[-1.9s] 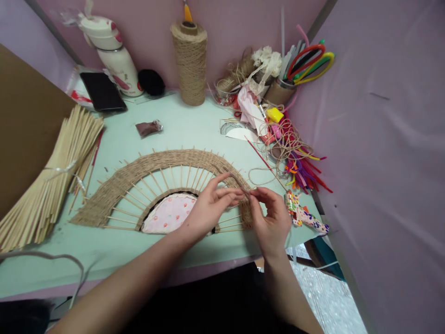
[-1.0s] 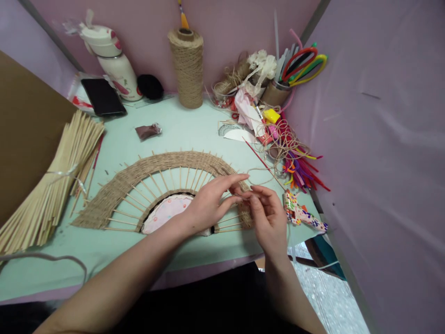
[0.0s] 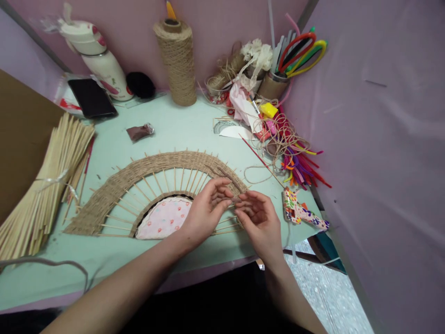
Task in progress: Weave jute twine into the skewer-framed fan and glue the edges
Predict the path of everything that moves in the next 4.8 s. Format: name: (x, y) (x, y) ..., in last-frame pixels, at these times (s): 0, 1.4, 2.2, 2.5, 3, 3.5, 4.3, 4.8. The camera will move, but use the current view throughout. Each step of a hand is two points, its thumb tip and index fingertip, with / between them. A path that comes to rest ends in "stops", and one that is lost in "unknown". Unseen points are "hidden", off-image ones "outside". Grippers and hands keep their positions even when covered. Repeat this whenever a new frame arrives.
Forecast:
thin brown clay strip: (234, 198) (239, 201) (235, 185) (235, 186) (236, 186) (237, 187) (236, 186) (234, 183)
left hand: (230, 200)/(230, 184) (235, 203)/(232, 191) (227, 184)/(231, 184) (230, 184)/(231, 187) (231, 187)/(232, 188) (231, 185)/(231, 188) (229, 184)/(236, 178) (227, 186)/(236, 176)
right hand: (237, 210)/(247, 193) (245, 207)/(248, 197) (242, 192)/(239, 191) (241, 193)/(238, 193) (243, 192)/(241, 193) (246, 196)/(240, 194) (242, 194)/(239, 187) (237, 189)/(234, 184)

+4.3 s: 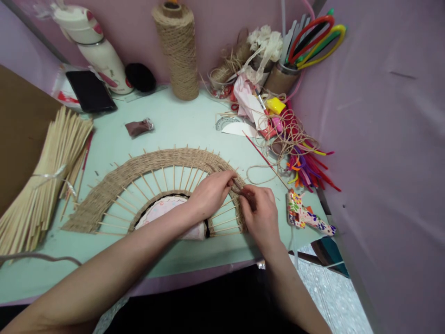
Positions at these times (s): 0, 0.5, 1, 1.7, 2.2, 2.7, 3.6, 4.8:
left hand: (229, 185)/(237, 178) (227, 186)/(237, 176) (227, 191)/(239, 179) (231, 185)/(241, 176) (224, 182)/(234, 173) (222, 192)/(238, 181) (219, 182)/(225, 169) (226, 188)/(229, 184)
right hand: (243, 196)/(240, 188) (238, 190)/(235, 184) (238, 190)/(235, 182) (243, 196)/(243, 187) (246, 197)/(244, 187) (252, 199)/(249, 190) (244, 200)/(240, 193) (249, 199)/(245, 195)

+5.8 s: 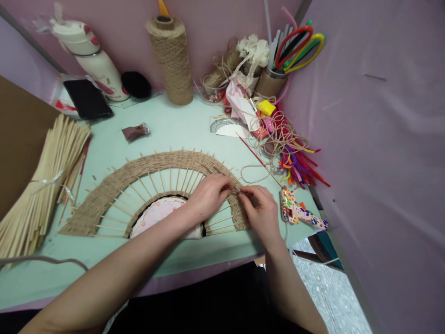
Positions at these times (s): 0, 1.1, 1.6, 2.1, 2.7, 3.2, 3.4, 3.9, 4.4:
left hand: (229, 189)/(232, 191) (235, 194)/(235, 195) (232, 190)/(233, 190) (228, 190)/(232, 190) (235, 205)/(241, 197) (234, 206)/(242, 196) (233, 205)/(242, 196) (231, 204)/(237, 191) (229, 204)/(237, 189)
right hand: (242, 194)/(239, 192) (245, 192)/(239, 189) (243, 188)/(240, 180) (246, 190)/(242, 181) (246, 194)/(238, 181) (248, 193)/(244, 175) (250, 192)/(247, 176) (250, 196)/(245, 180) (249, 196)/(245, 180)

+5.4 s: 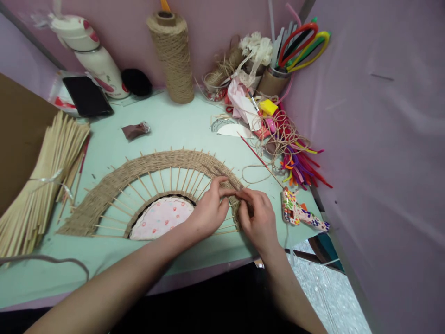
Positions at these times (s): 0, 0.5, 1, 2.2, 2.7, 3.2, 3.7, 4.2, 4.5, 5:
brown clay in clear plastic wrapper: (135, 131) (135, 131) (135, 131) (135, 131) (135, 131) (135, 131) (138, 130) (148, 122) (170, 163) (172, 170)
left hand: (226, 199)/(229, 180) (220, 197)/(231, 181) (221, 197)/(231, 181) (146, 163)/(146, 152) (125, 163)/(121, 151) (121, 151)/(118, 136) (136, 129)/(130, 114) (143, 130)/(148, 122) (161, 171)/(170, 157) (159, 172)/(172, 161)
right hand: (244, 202)/(239, 190) (243, 201)/(235, 192) (241, 203)/(234, 195) (264, 187)/(272, 168) (270, 196)/(266, 187) (259, 210)/(258, 202) (207, 199)/(204, 194) (175, 172)/(170, 165) (177, 164)/(173, 153) (181, 171)/(168, 162)

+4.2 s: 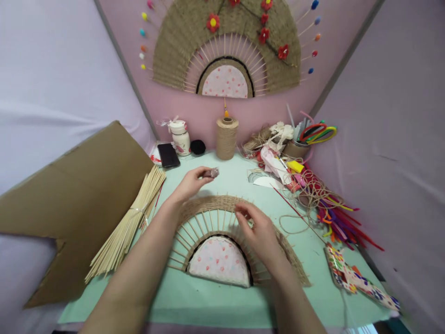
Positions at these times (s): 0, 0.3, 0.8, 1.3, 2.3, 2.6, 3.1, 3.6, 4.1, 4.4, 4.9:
brown clay in clear plastic wrapper: (210, 173) (226, 205) (227, 211) (227, 212) (229, 212) (230, 214) (231, 216) (229, 217) (232, 212) stops
left hand: (211, 179)/(212, 174) (225, 211)/(231, 201) (218, 211)/(229, 204) (222, 212)/(230, 206) (223, 214)/(228, 208) (228, 217)/(230, 211) (228, 217)/(229, 215) (225, 215)/(227, 222) (229, 212)/(235, 208) (225, 206)/(234, 211) (230, 212)/(234, 206)
right hand: (239, 213)/(234, 207) (245, 207)/(243, 200) (242, 213)/(235, 205) (238, 214)/(234, 213) (244, 211)/(237, 209) (238, 214)/(233, 210) (237, 217)/(233, 210) (233, 219)/(231, 209) (235, 216)/(233, 207) (242, 214)/(244, 199) (240, 214)/(240, 202)

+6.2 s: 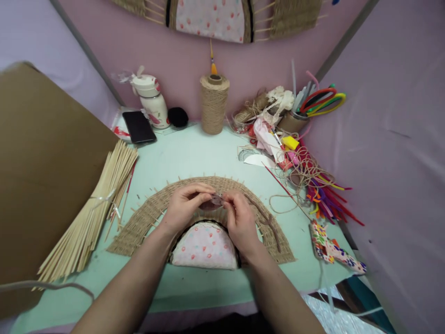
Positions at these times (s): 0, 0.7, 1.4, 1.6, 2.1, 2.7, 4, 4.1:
brown clay in clear plastic wrapper: (211, 201) (215, 201) (216, 202) (219, 200) (211, 197) (204, 134) (228, 204) (227, 205)
left hand: (212, 195)/(214, 195) (209, 195)/(212, 202) (209, 197)/(215, 194) (222, 208)/(224, 189) (217, 198)/(214, 185) (220, 128)/(206, 110) (220, 202)/(236, 202) (222, 204)/(236, 205)
right hand: (227, 202)/(221, 206) (217, 206)/(223, 192) (220, 203)/(219, 199) (226, 199)/(227, 193) (218, 200)/(221, 191) (237, 203)/(235, 195) (244, 197)/(238, 194) (243, 198)/(237, 197)

